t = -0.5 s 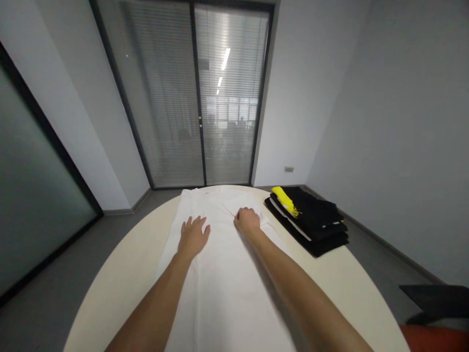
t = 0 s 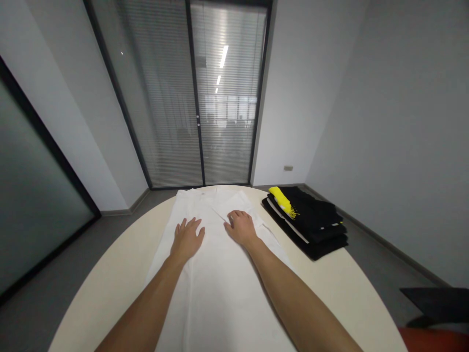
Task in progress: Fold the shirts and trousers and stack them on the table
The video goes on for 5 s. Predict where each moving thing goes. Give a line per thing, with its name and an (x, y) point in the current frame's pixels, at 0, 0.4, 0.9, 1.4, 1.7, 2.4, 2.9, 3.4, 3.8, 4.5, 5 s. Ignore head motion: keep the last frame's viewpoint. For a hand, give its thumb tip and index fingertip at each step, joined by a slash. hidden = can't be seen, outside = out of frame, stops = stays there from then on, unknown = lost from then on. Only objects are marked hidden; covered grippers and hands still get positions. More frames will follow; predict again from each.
white T-shirt: (218, 269) (218, 268) (219, 276) (224, 303) (224, 299) (220, 269) (221, 265) (220, 267) (223, 269) (224, 282) (224, 284)
left hand: (202, 229)/(200, 221) (203, 230)/(201, 221) (208, 236)/(201, 223) (209, 258)/(200, 241) (216, 242)/(209, 228) (220, 234)/(217, 224) (217, 227)/(218, 222) (220, 231)/(217, 221) (224, 234)/(221, 222) (226, 238)/(222, 225) (226, 237)/(218, 225)
right hand: (227, 222)/(229, 218) (231, 221)/(229, 222) (225, 233)/(226, 220) (226, 256)/(228, 237) (226, 258)/(227, 237) (248, 204)/(249, 208) (242, 199)/(244, 203) (245, 199)/(245, 197) (248, 203)/(252, 197) (259, 222)/(264, 225) (258, 225)/(260, 229)

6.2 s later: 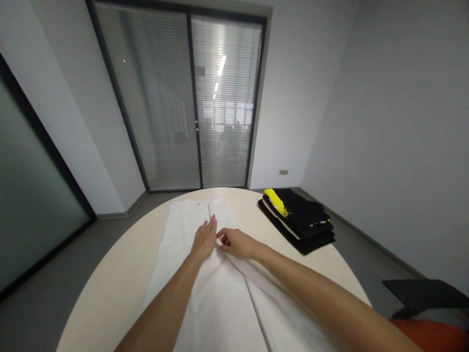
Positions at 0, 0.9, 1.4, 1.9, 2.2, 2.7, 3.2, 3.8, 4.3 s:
white T-shirt: (214, 276) (219, 267) (220, 261) (220, 263) (220, 264) (219, 265) stops
left hand: (213, 230)/(216, 219) (225, 218)/(220, 211) (226, 214)/(220, 207) (224, 218)/(219, 206) (224, 218)/(219, 205) (224, 218)/(219, 205) (221, 216)/(216, 203) stops
right hand: (222, 248)/(219, 238) (229, 240)/(227, 230) (259, 255)/(257, 242) (273, 325)/(239, 280) outside/(261, 334) (265, 333)/(250, 327) (245, 339)/(230, 327) (235, 351)/(223, 336) (256, 256)/(260, 257)

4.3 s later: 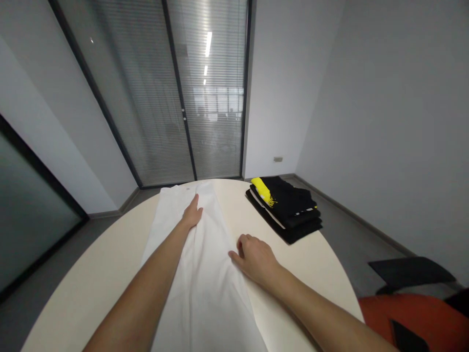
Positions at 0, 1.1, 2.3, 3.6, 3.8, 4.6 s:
white T-shirt: (195, 264) (195, 264) (186, 283) (178, 280) (177, 278) (181, 271)
left hand: (201, 208)/(198, 194) (212, 220)/(215, 209) (199, 260)/(203, 242) (171, 277)/(179, 280) (171, 277)/(178, 281) (178, 281)/(187, 275)
right hand: (233, 251)/(238, 252) (240, 279)/(248, 277) (246, 338)/(264, 329) (187, 320)/(177, 323) (189, 317)/(181, 320) (194, 311)/(181, 313)

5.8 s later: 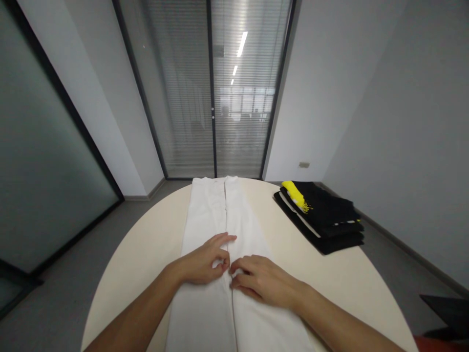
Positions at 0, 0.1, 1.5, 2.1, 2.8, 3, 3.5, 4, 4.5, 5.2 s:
left hand: (220, 269)/(225, 275) (221, 270)/(227, 277) (224, 254)/(226, 231) (223, 250)/(224, 231) (213, 238)/(219, 230) (209, 232)/(217, 230) (213, 226)/(218, 225) (214, 229)/(220, 228) (218, 227)/(220, 227) (192, 220)/(192, 214)
right hand: (238, 288)/(232, 288) (237, 292)/(230, 292) (242, 299)/(229, 258) outside/(204, 332) (229, 341)/(218, 343) (231, 248)/(226, 250) (232, 225)/(227, 225) (230, 227)/(225, 227) (228, 229)/(223, 228) (219, 240)/(224, 241)

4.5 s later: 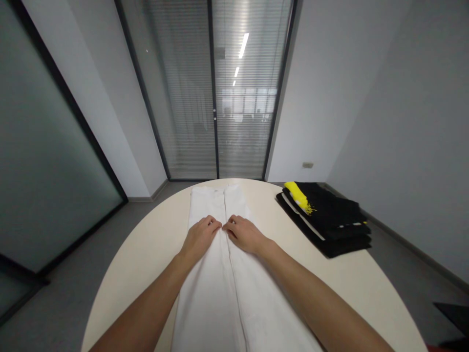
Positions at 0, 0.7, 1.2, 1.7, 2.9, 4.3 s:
left hand: (218, 229)/(221, 229) (192, 222)/(192, 216) (194, 221)/(194, 216) (197, 222)/(195, 215) (209, 234)/(205, 224) (216, 237)/(215, 223)
right hand: (228, 231)/(223, 231) (219, 243)/(225, 243) (224, 245)/(228, 245) (224, 277)/(233, 272) (228, 272)/(232, 265) (242, 289)/(252, 284)

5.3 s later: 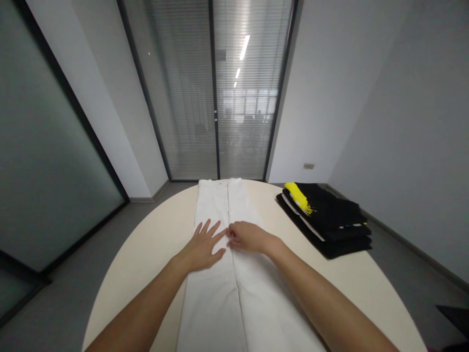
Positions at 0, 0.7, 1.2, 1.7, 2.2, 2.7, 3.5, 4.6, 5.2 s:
white T-shirt: (233, 266) (232, 268) (233, 266) (234, 264) (234, 265) (234, 264) (234, 264) (238, 263) (237, 257)
left hand: (223, 251)/(228, 231) (226, 256)/(231, 246) (222, 230)/(229, 225) (224, 230)/(231, 227) (227, 228)/(230, 228) (227, 225)/(231, 224) (209, 221)/(214, 216) (222, 222)/(220, 211) (224, 212)/(223, 211)
right hand: (231, 246)/(230, 237) (231, 261)/(231, 237) (236, 222)/(233, 222) (237, 224)/(232, 224) (237, 223)/(232, 220) (236, 224)/(231, 221) (229, 238)/(223, 225) (224, 240)/(224, 220) (225, 225)/(225, 211)

